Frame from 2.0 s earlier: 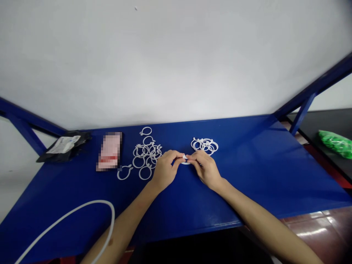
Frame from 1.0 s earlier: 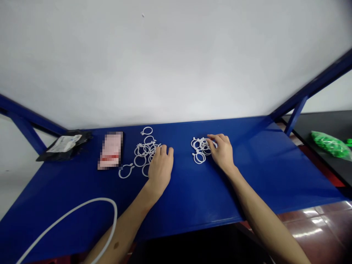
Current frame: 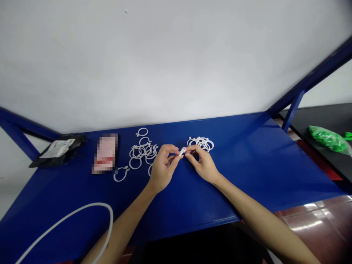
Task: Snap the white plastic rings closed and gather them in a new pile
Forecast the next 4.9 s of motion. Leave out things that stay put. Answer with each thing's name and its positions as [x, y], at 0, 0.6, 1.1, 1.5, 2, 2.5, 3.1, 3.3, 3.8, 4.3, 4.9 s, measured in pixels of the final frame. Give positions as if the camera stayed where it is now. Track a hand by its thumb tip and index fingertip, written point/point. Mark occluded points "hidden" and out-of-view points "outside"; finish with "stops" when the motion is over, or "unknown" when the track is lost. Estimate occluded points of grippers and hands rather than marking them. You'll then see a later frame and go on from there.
white plastic ring: [182, 153] [182, 158] [182, 160] [200, 146] hidden hidden hidden hidden hidden hidden hidden
white plastic ring: [152, 170] [152, 170] [152, 170] [154, 171] [156, 172] [179, 166] [179, 166] [179, 166] [179, 170] [190, 159] hidden
left hand: [179, 156]/[178, 152] [180, 154]/[180, 153] [182, 157]/[183, 159] [169, 155]/[177, 153] [159, 163]/[165, 163] [177, 155]/[176, 157] [179, 157]/[179, 155] [179, 157]/[180, 157] [180, 161]/[181, 164] [168, 152]/[168, 148] [159, 150]/[160, 151]
right hand: [186, 154]/[184, 151] [186, 155]/[185, 155] [188, 158]/[185, 160] [198, 143]/[195, 142] [202, 139]/[200, 136] [189, 153]/[187, 149] [184, 160]/[180, 157] [184, 161]/[178, 157] [185, 164]/[179, 161] [191, 151]/[186, 144] [199, 143]/[197, 137]

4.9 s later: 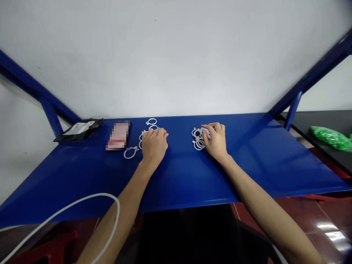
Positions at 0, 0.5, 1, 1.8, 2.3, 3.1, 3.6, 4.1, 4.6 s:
white plastic ring: hidden [183, 140] [184, 143] [191, 142] hidden hidden hidden hidden hidden
white plastic ring: [159, 142] [159, 142] hidden hidden [171, 146] [183, 143] [185, 147] [186, 149] hidden
left hand: [167, 133]/[167, 135] [189, 147]/[189, 150] [180, 138]/[183, 137] [174, 140]/[180, 139] [168, 141]/[171, 138] [180, 138]/[181, 137] [180, 144]/[181, 147] [181, 146]/[181, 149] [162, 136]/[160, 141]
right hand: [203, 130]/[201, 126] [188, 139]/[188, 139] [187, 141]/[187, 140] [192, 138]/[189, 138] [200, 130]/[200, 125] [186, 140]/[184, 140] [186, 145]/[185, 148] [187, 146]/[184, 150] [204, 131]/[203, 128]

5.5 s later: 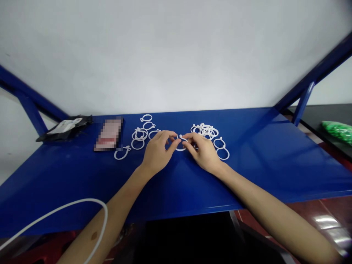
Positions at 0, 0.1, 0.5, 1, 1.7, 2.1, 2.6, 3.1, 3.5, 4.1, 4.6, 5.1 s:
white plastic ring: [180, 144] [180, 144] [182, 148] [182, 148] [197, 132] hidden hidden hidden hidden hidden hidden hidden
white plastic ring: [153, 135] [153, 135] [153, 135] [153, 135] [167, 135] [181, 143] [182, 145] [192, 138] hidden hidden hidden hidden
white plastic ring: [149, 126] [149, 126] [149, 126] [149, 126] [149, 126] [149, 126] [149, 126] [158, 131] [166, 136] [180, 143] [182, 148] [206, 130]
white plastic ring: [147, 118] [147, 118] [147, 118] [147, 118] [147, 118] [147, 118] [147, 118] [147, 118] [147, 118] [147, 118] [147, 118] [165, 128]
left hand: [178, 139]/[177, 138] [178, 139]/[178, 141] [178, 144]/[178, 148] [179, 143]/[177, 147] [168, 138]/[170, 131] [177, 142]/[179, 136] [181, 141]/[181, 141] [166, 133]/[166, 126] [164, 137]/[166, 132] [178, 136]/[178, 135] [178, 142]/[179, 148] [162, 119]/[158, 118]
right hand: [184, 143]/[182, 138] [184, 143]/[182, 140] [185, 146]/[183, 147] [184, 145]/[179, 145] [196, 130]/[192, 128] [185, 139]/[183, 140] [186, 141]/[185, 146] [193, 134]/[190, 134] [201, 128]/[197, 125] [184, 140]/[182, 142] [184, 146]/[182, 149] [204, 126]/[200, 124]

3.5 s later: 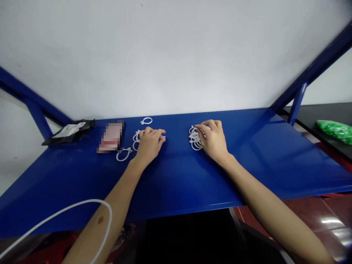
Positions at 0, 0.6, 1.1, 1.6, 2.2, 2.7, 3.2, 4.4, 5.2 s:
white plastic ring: [166, 137] [179, 144] [180, 148] [204, 131] hidden hidden hidden hidden hidden
white plastic ring: [147, 121] [147, 121] [147, 121] [164, 131] [188, 143] [184, 140] [181, 148] hidden hidden
white plastic ring: hidden hidden hidden hidden hidden hidden hidden [170, 139] [182, 145]
white plastic ring: hidden hidden hidden hidden hidden hidden hidden [169, 140] [172, 149]
left hand: [164, 138]/[166, 133] [177, 137]/[177, 136] [177, 143]/[179, 148] [162, 122]/[158, 120] [184, 152]/[190, 153] [178, 141]/[178, 134] [178, 144]/[180, 148] [165, 135]/[166, 130] [171, 143]/[174, 140]
right hand: [199, 129]/[195, 126] [182, 141]/[181, 142] [183, 146]/[181, 150] [202, 127]/[199, 126] [189, 134]/[185, 132] [186, 136]/[185, 137] [184, 146]/[182, 148] [185, 141]/[182, 134] [186, 140]/[182, 140]

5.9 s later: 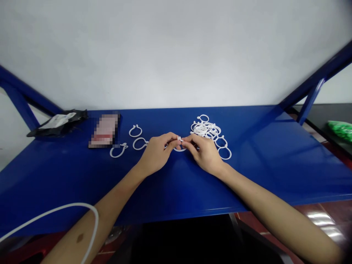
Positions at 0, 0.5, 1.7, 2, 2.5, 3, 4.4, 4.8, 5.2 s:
white plastic ring: hidden hidden [180, 142] [182, 148] [182, 151] hidden hidden hidden hidden
white plastic ring: [140, 144] [140, 144] [140, 144] [140, 144] [140, 144] hidden [181, 147] [181, 149] [187, 140]
left hand: [179, 139]/[181, 145] [176, 144]/[177, 151] [180, 137]/[178, 138] [179, 140]/[179, 145] [177, 144]/[177, 151] [157, 136]/[145, 131] [180, 142]/[180, 143] [175, 145]/[178, 150] [166, 136]/[161, 131]
right hand: [183, 142]/[182, 145] [183, 148]/[183, 152] [185, 141]/[182, 139] [185, 144]/[183, 146] [185, 148]/[185, 153] [201, 126]/[198, 123] [184, 144]/[183, 143] [185, 148]/[182, 152] [188, 137]/[186, 138]

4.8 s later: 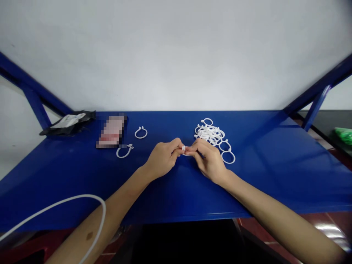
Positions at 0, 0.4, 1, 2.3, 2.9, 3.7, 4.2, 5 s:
white plastic ring: [186, 152] [191, 142] hidden hidden hidden hidden hidden hidden
white plastic ring: [141, 133] [141, 133] [174, 134] [186, 154] [186, 157] [186, 149] [208, 135] hidden
white plastic ring: [124, 151] [124, 151] [124, 151] [124, 151] [124, 151] [124, 151] [133, 147] [184, 141]
left hand: [180, 148]/[182, 152] [171, 138]/[166, 133] [175, 139]/[174, 140] [180, 145]/[182, 152] [181, 147]/[182, 155] [183, 143]/[181, 145] [163, 140]/[159, 135] [180, 144]/[179, 146]
right hand: [189, 150]/[186, 154] [192, 140]/[190, 141] [198, 134]/[196, 133] [187, 152]/[187, 156] [188, 153]/[188, 158] [187, 148]/[188, 149] [207, 131]/[205, 130] [191, 145]/[184, 135]

